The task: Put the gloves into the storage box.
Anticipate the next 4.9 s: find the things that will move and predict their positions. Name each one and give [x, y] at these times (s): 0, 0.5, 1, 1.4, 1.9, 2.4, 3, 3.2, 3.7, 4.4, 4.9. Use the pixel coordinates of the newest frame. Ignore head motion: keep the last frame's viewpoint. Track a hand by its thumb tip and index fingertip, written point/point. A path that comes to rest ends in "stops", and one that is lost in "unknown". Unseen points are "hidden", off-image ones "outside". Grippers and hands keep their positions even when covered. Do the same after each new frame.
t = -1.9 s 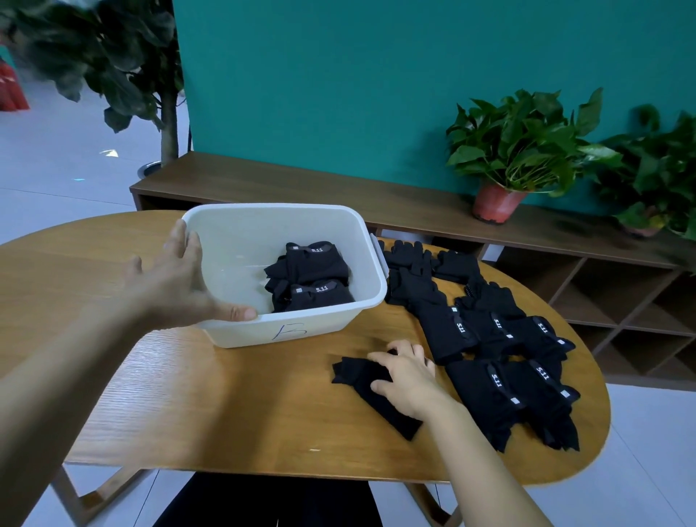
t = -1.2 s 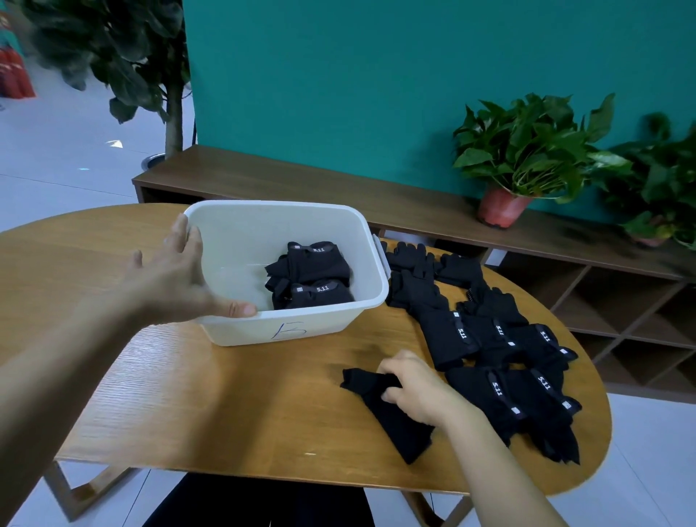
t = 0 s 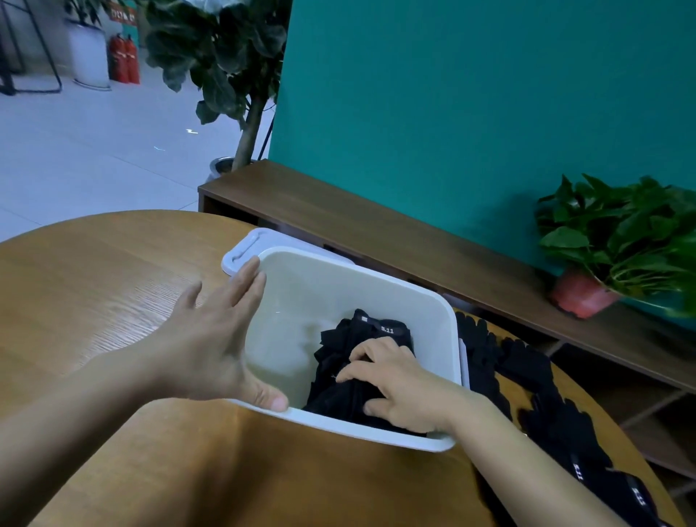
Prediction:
white plastic storage box: [348, 348] [349, 349] [349, 351] [357, 373] [372, 381] [369, 382] [372, 395] [374, 397] [376, 391] [380, 387] [384, 380]
folded black gloves with logo: [353, 399] [355, 397] [407, 417] stops
folded black gloves with logo: [522, 488] [522, 488] [522, 488] [522, 488] [504, 454] [458, 484] outside outside outside outside [421, 356]
left hand: [294, 407]/[260, 261] [293, 409]/[262, 266] [295, 415]/[260, 267] [314, 438]/[269, 275] [337, 436]/[282, 280] [332, 439]/[284, 282] [334, 460]/[288, 290] [336, 460]/[289, 289] [331, 453]/[290, 287] [330, 453]/[290, 286] [324, 451]/[276, 275]
right hand: [362, 401]/[332, 373] [382, 398]/[349, 374] [396, 392]/[350, 390] [517, 400]/[490, 375] [490, 466]/[488, 453] [475, 524]/[454, 476] outside/[446, 523] [434, 525]/[434, 472] outside/[414, 479] outside [426, 342]/[415, 334]

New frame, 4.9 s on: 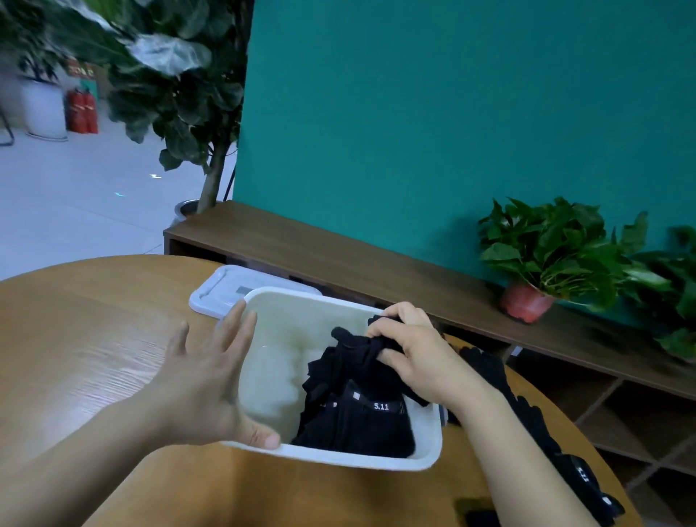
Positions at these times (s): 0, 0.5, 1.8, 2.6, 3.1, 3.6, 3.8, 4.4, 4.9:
white plastic storage box: [335, 380] [329, 367] [328, 369] [301, 393] [301, 393] [292, 395] [285, 390] [256, 373] [255, 354]
folded black gloves with logo: [368, 359] [335, 352] [335, 355] [359, 369] stops
left hand: [285, 445]/[239, 302] [287, 431]/[243, 300] [285, 420]/[248, 303] [331, 391]/[326, 329] [333, 436]/[334, 366] [362, 391]/[348, 336] [369, 456]/[356, 367] [347, 422]/[328, 342] [340, 390]/[324, 324]
right hand: [376, 349]/[365, 343] [353, 358]/[334, 340] [357, 366]/[348, 342] [347, 397]/[348, 351] [344, 422]/[359, 383] [398, 389]/[411, 353] [410, 405]/[406, 378] [386, 375]/[378, 349] [374, 352]/[364, 335]

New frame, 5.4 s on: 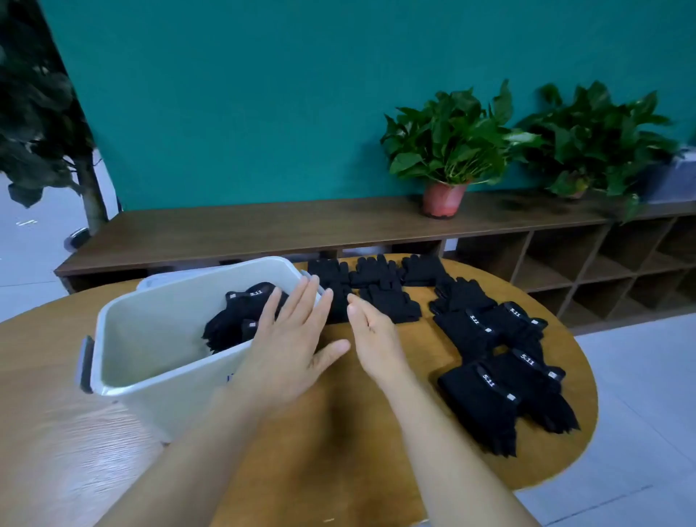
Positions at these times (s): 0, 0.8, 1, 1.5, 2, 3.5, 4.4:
folded black gloves with logo: [481, 402] [485, 388] [475, 396] [380, 396] [363, 411] [322, 276] [265, 326]
left hand: [350, 337]/[331, 285] [469, 406]/[479, 381] [457, 412]/[467, 387] [368, 421]/[374, 388] [335, 402]/[333, 382] [301, 280]/[295, 250] [247, 345]/[243, 323]
right hand: [353, 304]/[348, 292] [469, 436]/[469, 418] [455, 444]/[454, 424] [394, 416]/[376, 406] [383, 403]/[401, 379] [335, 280]/[339, 263] [283, 310]/[300, 311]

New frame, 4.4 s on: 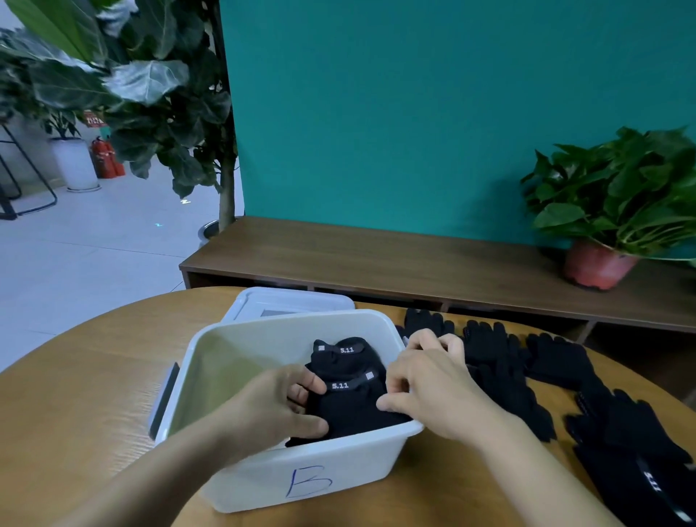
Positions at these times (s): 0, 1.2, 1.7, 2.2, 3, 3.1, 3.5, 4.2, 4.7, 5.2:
folded black gloves with logo: hidden hidden hidden outside outside outside outside outside outside [337, 330]
left hand: [323, 431]/[324, 398] [346, 405]/[363, 364] [551, 495]/[576, 449] outside outside outside outside outside outside/[502, 481] [306, 340]/[318, 295]
right hand: [374, 395]/[396, 404] [391, 402]/[372, 379] [564, 507]/[556, 468] outside outside outside outside outside outside/[552, 518] [360, 332]/[351, 306]

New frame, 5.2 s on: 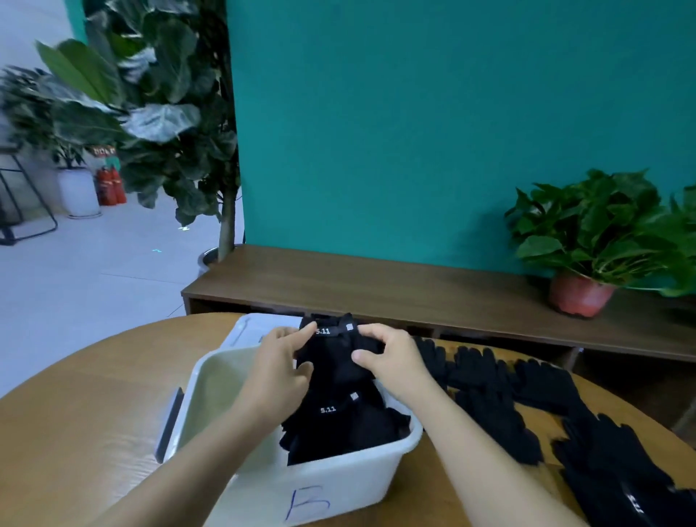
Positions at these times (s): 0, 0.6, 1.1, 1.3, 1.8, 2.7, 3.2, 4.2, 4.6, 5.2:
folded black gloves with logo: [333, 353] [341, 377] [346, 384] [351, 377] [335, 369] stops
folded black gloves with logo: [620, 502] [620, 502] [620, 502] [620, 502] [620, 502] [609, 519] outside outside outside outside
left hand: [304, 362]/[316, 320] [319, 374]/[326, 345] [321, 386]/[341, 358] [322, 382]/[341, 351] [428, 411]/[438, 373] [600, 526]/[608, 498] outside outside outside outside
right hand: [354, 355]/[346, 331] [374, 363]/[366, 367] [381, 367]/[352, 357] [380, 365]/[350, 361] [480, 440]/[466, 409] outside outside outside outside outside

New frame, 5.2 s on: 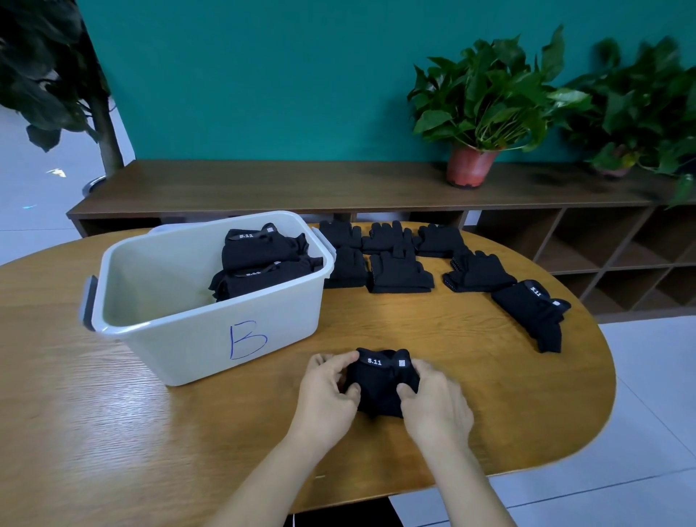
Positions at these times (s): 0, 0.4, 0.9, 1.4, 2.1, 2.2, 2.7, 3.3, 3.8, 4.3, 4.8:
folded black gloves with logo: [381, 381] [387, 380] [298, 233] [268, 271] [279, 276] [279, 275] [280, 264] stops
folded black gloves with logo: [534, 311] [534, 311] [534, 311] [534, 311] [534, 311] [534, 311] [534, 311] [534, 311] [524, 307] [512, 325] [433, 345]
left hand: [353, 384]/[359, 349] [361, 381]/[367, 345] [268, 233]/[261, 193] [240, 277]/[231, 250] [249, 287]/[287, 257] [247, 287]/[285, 256] [280, 255]/[296, 221] [440, 292]/[456, 262] [513, 306]/[531, 286] [495, 330]/[521, 310] [415, 374]/[441, 340]
right hand: [404, 377]/[411, 351] [412, 382]/[407, 358] [320, 226]/[308, 199] [298, 244]/[276, 221] [302, 254]/[280, 248] [303, 251]/[281, 246] [336, 250]/[316, 237] [475, 296]/[473, 273] [534, 312]/[534, 301] [530, 338]/[521, 322] [461, 366]/[445, 349]

